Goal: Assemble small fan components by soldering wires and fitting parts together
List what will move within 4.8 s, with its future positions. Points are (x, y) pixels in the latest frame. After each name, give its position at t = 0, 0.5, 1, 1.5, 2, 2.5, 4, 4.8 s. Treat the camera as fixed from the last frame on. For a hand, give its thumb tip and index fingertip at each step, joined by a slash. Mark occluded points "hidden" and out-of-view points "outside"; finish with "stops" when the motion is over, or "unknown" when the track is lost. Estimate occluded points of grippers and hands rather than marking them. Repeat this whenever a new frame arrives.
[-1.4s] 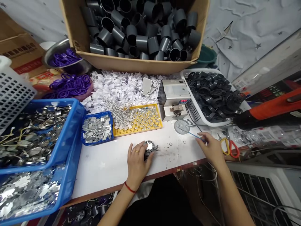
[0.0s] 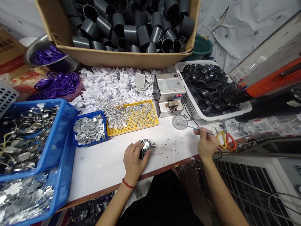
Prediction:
thin blue brush: (197, 129) (169, 146) (158, 148) (158, 148) (166, 145) (158, 156) (147, 162) (191, 133)
left hand: (149, 149)/(144, 144) (152, 152)/(140, 141) (153, 153)/(140, 142) (153, 153)/(140, 142) (153, 152)/(141, 142) (143, 164)/(129, 150) (144, 163)/(131, 152) (141, 159)/(130, 149)
right hand: (202, 129)/(198, 129) (173, 144)/(168, 146) (159, 148)/(156, 153) (159, 148)/(158, 152) (168, 143)/(165, 147) (163, 157)/(157, 160) (146, 164)/(143, 169) (195, 132)/(190, 134)

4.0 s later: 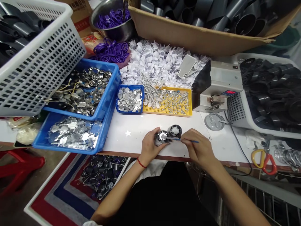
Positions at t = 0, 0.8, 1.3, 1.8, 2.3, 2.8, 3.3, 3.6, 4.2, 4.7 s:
thin blue brush: (183, 140) (228, 132) (223, 134) (222, 143) stops
purple plastic ring cover: hidden hidden hidden hidden hidden (135, 129) (130, 134) stops
purple plastic ring cover: hidden hidden hidden hidden hidden hidden (129, 136) (140, 145) (140, 141) (141, 140)
left hand: (168, 142)/(160, 128) (166, 138)/(159, 125) (166, 142)/(158, 125) (103, 55)/(101, 57) (117, 60)/(119, 58) (129, 132)/(137, 124) (135, 138)/(132, 127) (142, 148)/(141, 132) (145, 144)/(137, 131) (146, 144)/(137, 132)
right hand: (185, 141)/(180, 144) (236, 132)/(226, 133) (230, 137)/(222, 137) (206, 161)/(203, 164) (188, 147)/(188, 155) (144, 108)/(141, 104) (133, 98)/(131, 101) (132, 96)/(131, 98) (143, 136)/(142, 138) (143, 136)/(143, 137)

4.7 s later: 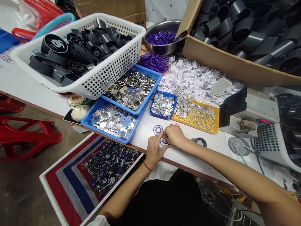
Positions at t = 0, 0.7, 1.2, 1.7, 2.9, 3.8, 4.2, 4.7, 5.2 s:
purple plastic ring cover: (159, 130) (157, 130) (158, 132) (158, 132) (161, 130) hidden hidden (165, 131) (173, 130)
purple plastic ring cover: (165, 140) (170, 143) stops
white wire with metal tab: hidden hidden hidden hidden hidden (192, 105) (188, 139) (179, 138) (181, 143)
small square metal plate: hidden (156, 110) (158, 132) (158, 133) (160, 130) hidden hidden (164, 131) (172, 130)
left hand: (169, 145)/(164, 131) (167, 142)/(161, 131) (162, 136)/(156, 127) (162, 136)/(157, 129) (160, 127)/(160, 122) (194, 94)/(192, 101) (181, 133)/(175, 138) (167, 131)/(162, 128) (175, 131)/(168, 124)
right hand: (168, 137)/(167, 138) (158, 110)/(159, 110) (160, 129)/(160, 130) (161, 131)/(160, 132) (182, 108)/(183, 109) (197, 110)/(195, 111) (201, 136)/(199, 141) (187, 143)/(188, 149) (184, 146)/(185, 148)

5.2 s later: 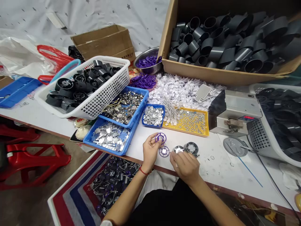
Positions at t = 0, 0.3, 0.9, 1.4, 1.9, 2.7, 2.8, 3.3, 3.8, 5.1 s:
purple plastic ring cover: (161, 138) (166, 139) (169, 138) (175, 144) (179, 148) (181, 140) (180, 141) (174, 137) (174, 140) (174, 144)
white wire with metal tab: (168, 150) (172, 143) (172, 147) (176, 145) (182, 140) (184, 140) (183, 140) (178, 140) hidden hidden
left hand: (163, 139)/(158, 134) (167, 140)/(159, 128) (170, 137)/(166, 131) (177, 145)/(174, 136) (183, 151)/(180, 138) (185, 148)/(192, 136) (186, 147)/(190, 136) (178, 138)/(180, 130) (178, 140)/(179, 133) (179, 146)/(178, 138)
right hand: (172, 153)/(172, 155) (173, 144)/(172, 144) (171, 153)/(169, 143) (178, 128)/(178, 134) (193, 116)/(189, 122) (187, 145)/(186, 140) (186, 147)/(185, 147) (184, 147)/(186, 149) (184, 150)/(185, 151) (181, 151)/(184, 151)

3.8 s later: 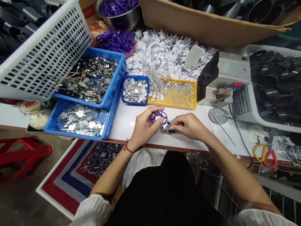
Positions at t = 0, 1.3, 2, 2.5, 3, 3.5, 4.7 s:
purple plastic ring cover: (159, 118) (159, 123) (165, 124) (161, 128) (171, 126) (169, 130) (164, 131)
left hand: (163, 118)/(164, 109) (164, 125)/(163, 116) (170, 125)/(169, 116) (166, 129)/(166, 121) (175, 130)/(175, 120) (173, 139)/(170, 118) (167, 135)/(166, 125)
right hand: (169, 127)/(170, 128) (166, 128)/(169, 129) (176, 132)/(176, 126) (173, 127)/(172, 129) (180, 134)/(176, 133) (177, 142)/(181, 131) (167, 131)/(168, 131)

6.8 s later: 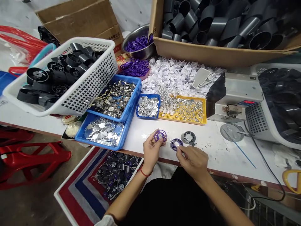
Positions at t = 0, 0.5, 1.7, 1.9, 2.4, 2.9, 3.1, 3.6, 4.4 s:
purple plastic ring cover: (160, 136) (168, 138) (191, 135) (189, 120) (186, 123) (187, 131) (191, 130) (190, 129) (194, 136)
white wire with metal tab: (170, 143) (175, 142) (197, 135) (194, 126) (189, 128) (193, 134) (195, 137) hidden hidden
left hand: (164, 137)/(159, 129) (170, 140)/(169, 134) (202, 138)/(201, 133) (197, 124)/(196, 116) (192, 124)/(190, 115) (191, 133)/(190, 124) (195, 132)/(194, 122) (196, 134)/(194, 124) (197, 140)/(200, 133)
right hand: (180, 147)/(178, 150) (175, 146)/(170, 144) (201, 140)/(196, 139) (197, 134)/(194, 133) (192, 133)/(189, 134) (192, 138)/(190, 137) (195, 141)/(193, 138) (191, 134)/(191, 138) (203, 155)/(202, 147)

